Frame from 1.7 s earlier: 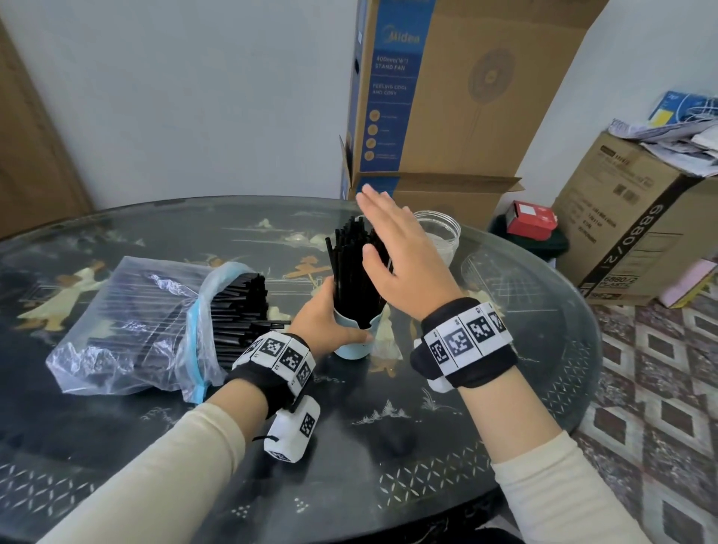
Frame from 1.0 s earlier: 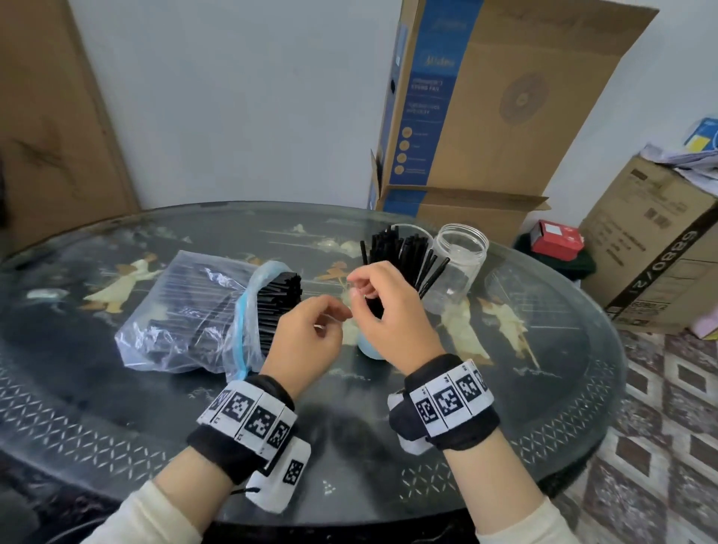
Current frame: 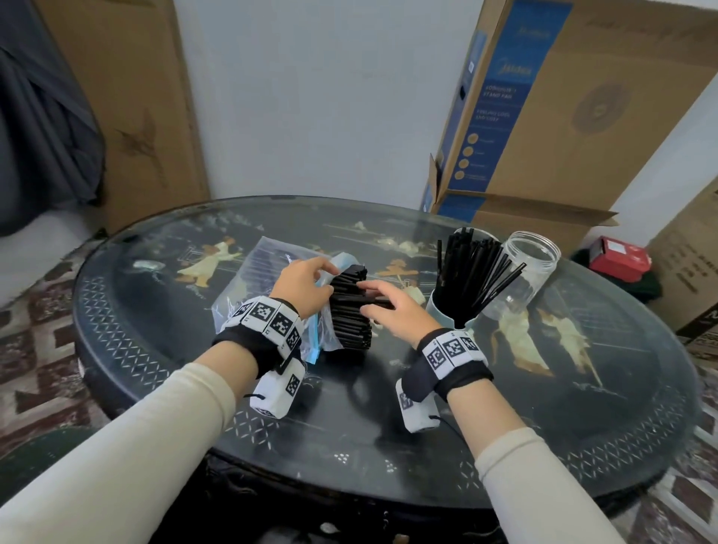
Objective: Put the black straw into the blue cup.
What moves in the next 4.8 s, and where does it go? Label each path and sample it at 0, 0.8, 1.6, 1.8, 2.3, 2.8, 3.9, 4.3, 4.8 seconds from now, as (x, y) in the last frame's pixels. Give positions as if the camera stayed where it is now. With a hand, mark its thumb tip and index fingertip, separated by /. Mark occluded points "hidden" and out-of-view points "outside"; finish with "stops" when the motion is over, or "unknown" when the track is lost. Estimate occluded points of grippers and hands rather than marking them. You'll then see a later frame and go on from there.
bunch of black straws: (357, 301) (358, 303) (388, 312) (400, 301) (459, 246) (451, 337) (460, 329) (449, 338) (432, 334)
left hand: (330, 285)/(337, 272) (331, 286)/(335, 274) (389, 327)/(385, 303) (398, 309)/(401, 300) (482, 250)/(481, 256) (461, 342)/(470, 326) (477, 369)/(468, 356) (465, 349)/(464, 346) (457, 350)/(453, 365)
right hand: (359, 308)/(353, 286) (366, 307)/(357, 293) (402, 311)/(392, 297) (421, 302)/(409, 282) (484, 219)/(501, 161) (450, 308)/(440, 279) (456, 302)/(461, 252) (441, 297)/(438, 285) (429, 315)/(451, 266)

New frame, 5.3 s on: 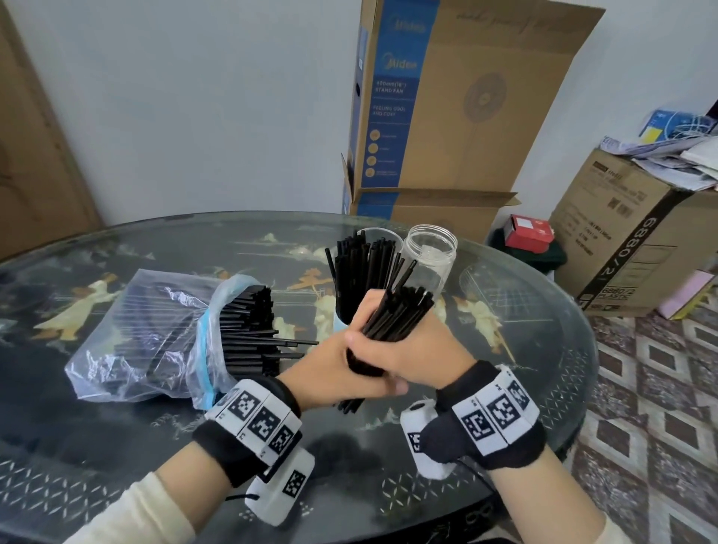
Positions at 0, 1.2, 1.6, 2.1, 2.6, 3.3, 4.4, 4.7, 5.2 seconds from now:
light blue cup: (341, 323) (360, 351) (360, 349) (359, 349) (343, 343) stops
clear zip bag of black straws: (174, 340) (174, 340) (174, 340) (174, 340) (174, 340) (147, 333) (149, 332) (148, 334) (167, 337)
bunch of black straws: (379, 339) (362, 288) hidden hidden hidden hidden hidden hidden hidden
bunch of black straws: hidden hidden hidden hidden hidden (239, 345) (241, 339) (256, 340) (279, 332)
left hand: (398, 389)/(400, 326) (377, 335)/(354, 300) (379, 335)/(355, 295) (381, 335)/(352, 297) (271, 307)/(288, 290) (204, 318)/(220, 299) (206, 318)/(216, 298) (216, 323)/(218, 297) (292, 345)/(284, 320)
right hand: (348, 339)/(354, 340) (339, 285)/(364, 269) (366, 273)/(358, 246) (363, 266)/(359, 244) (314, 311)/(309, 299) (231, 362)/(229, 335) (244, 335)/(237, 325) (273, 327)/(266, 321) (289, 321)/(280, 311)

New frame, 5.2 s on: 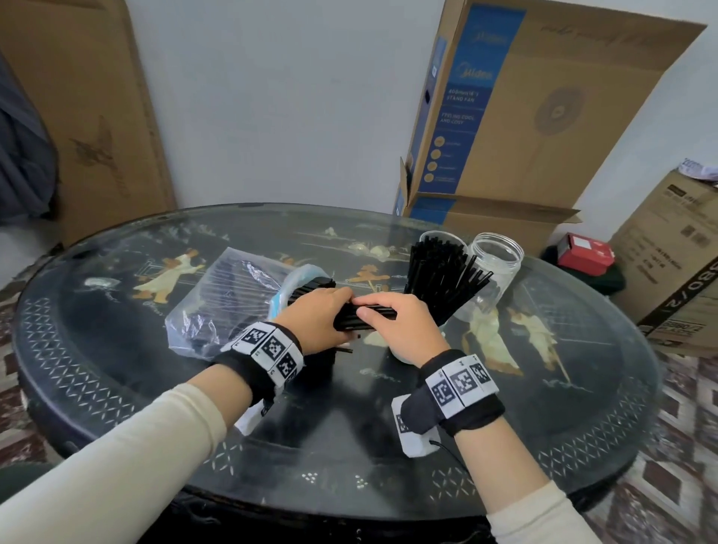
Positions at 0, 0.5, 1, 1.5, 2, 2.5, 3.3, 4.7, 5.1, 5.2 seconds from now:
bunch of black straws: (349, 317) (418, 273) (411, 378) (403, 343) (398, 344) (425, 345) (456, 273) (447, 257) hidden hidden
left hand: (359, 332)/(352, 308) (429, 285)/(434, 282) (426, 359)/(430, 348) (416, 343)/(419, 319) (411, 362)/(406, 369) (439, 395)/(445, 371) (437, 337)/(413, 289) (439, 336)/(419, 291) (438, 337)/(408, 287) (432, 339)/(407, 288)
right hand: (361, 308)/(353, 298) (423, 237)/(429, 190) (409, 321)/(399, 296) (393, 318)/(382, 281) (388, 322)/(389, 283) (391, 359)/(398, 348) (435, 266)/(453, 273) (437, 268)/(467, 210) (440, 267)/(449, 226) (441, 246)/(459, 194)

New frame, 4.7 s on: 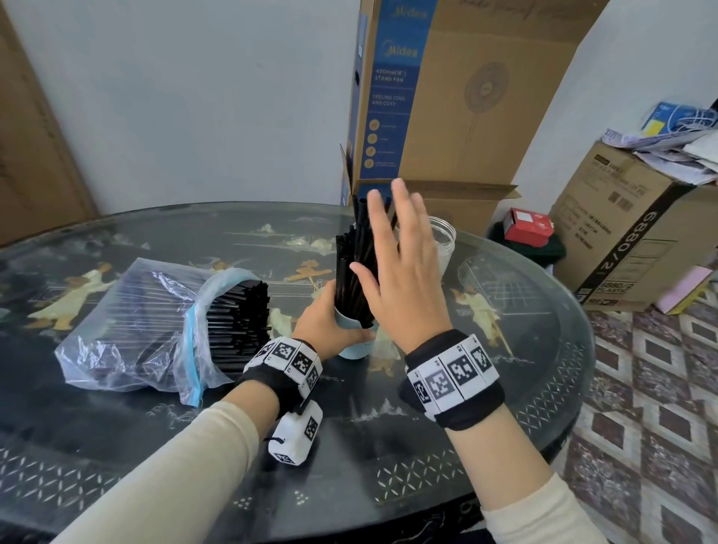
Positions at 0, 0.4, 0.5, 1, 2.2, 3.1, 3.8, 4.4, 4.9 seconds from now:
light blue cup: (356, 339) (357, 340) (356, 340) (354, 335) (337, 329) stops
clear zip bag of black straws: (164, 331) (164, 331) (164, 331) (164, 331) (116, 319) (132, 319) (131, 317) (128, 319) (152, 324)
bunch of black straws: hidden hidden hidden hidden (190, 318) (203, 326) (198, 316) (217, 311) (269, 301)
left hand: (375, 329)/(353, 284) (376, 330)/(343, 281) (370, 333)/(341, 282) (366, 335)/(338, 281) (160, 298)/(173, 283) (166, 311)/(176, 295) (167, 306)/(177, 289) (183, 310)/(183, 283) (284, 300)/(276, 296)
right hand: (357, 259)/(379, 195) (359, 259)/(365, 213) (356, 235)/(369, 178) (348, 267)/(351, 232) (178, 337)/(158, 318) (209, 350)/(202, 318) (206, 308)/(190, 298) (246, 300)/(227, 292) (284, 294)/(266, 266)

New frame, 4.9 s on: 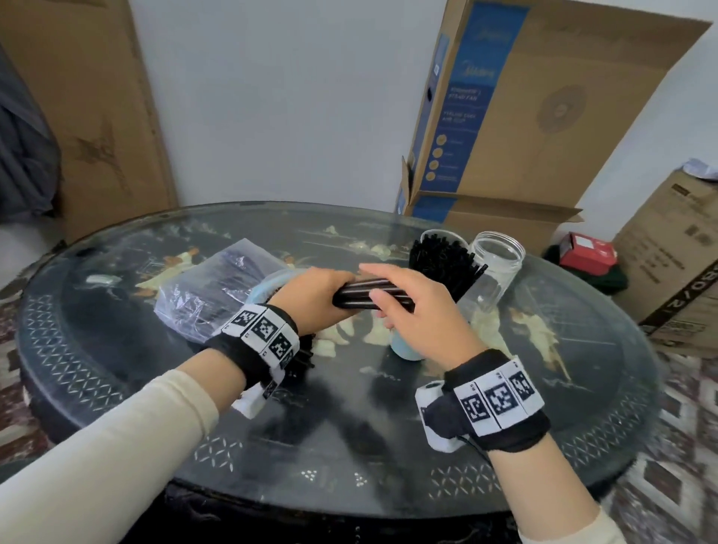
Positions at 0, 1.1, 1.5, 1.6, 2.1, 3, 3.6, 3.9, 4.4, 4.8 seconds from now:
bunch of black straws: (353, 295) (391, 332) (436, 338) (460, 313) (490, 277) (449, 296) (444, 282) (438, 281) (430, 278) (424, 286)
left hand: (363, 297)/(355, 292) (405, 355)/(411, 358) (448, 391)/(446, 347) (461, 372)/(437, 309) (445, 336)/(423, 271) (439, 349)/(421, 288) (428, 346)/(417, 294) (426, 345)/(417, 297) stops
right hand: (371, 290)/(358, 264) (383, 326)/(423, 252) (400, 348)/(403, 339) (423, 319)/(428, 317) (463, 271)/(468, 272) (420, 296)/(425, 293) (432, 282)/(461, 272) (448, 264)/(456, 226) (451, 281)/(452, 245) (440, 262)/(438, 230)

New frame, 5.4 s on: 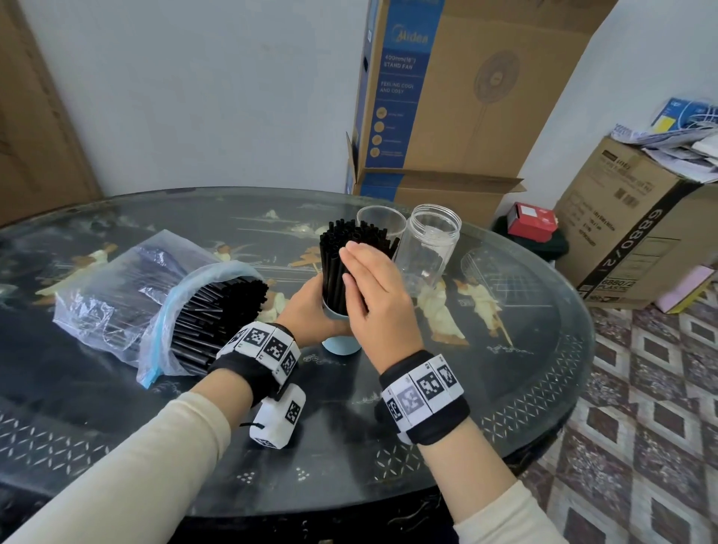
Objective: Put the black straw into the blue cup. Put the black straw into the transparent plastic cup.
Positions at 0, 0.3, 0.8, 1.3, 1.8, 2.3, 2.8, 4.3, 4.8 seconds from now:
light blue cup: (340, 335) (341, 335) (343, 332) (343, 332) (343, 333) (342, 331) (336, 331) (304, 265) (304, 265)
clear zip bag of black straws: (159, 306) (159, 306) (159, 306) (159, 306) (159, 306) (159, 306) (142, 310) (185, 293) (179, 299)
transparent plastic cup: (381, 223) (381, 223) (381, 223) (381, 223) (381, 223) (381, 223) (381, 223) (371, 239) (365, 248)
left hand: (360, 324)/(350, 286) (363, 324)/(351, 277) (356, 328)/(343, 270) (352, 330)/(344, 276) (352, 329)/(341, 273) (332, 316)/(322, 257) (201, 289)/(201, 264) (236, 275)/(247, 267) (227, 282)/(236, 276)
right hand: (353, 272)/(347, 246) (358, 268)/(366, 223) (366, 237)/(367, 205) (340, 231)/(336, 214) (332, 237)/(333, 212) (352, 294)/(415, 221) (325, 320)/(357, 289) (350, 242)/(408, 243) (352, 250)/(392, 245)

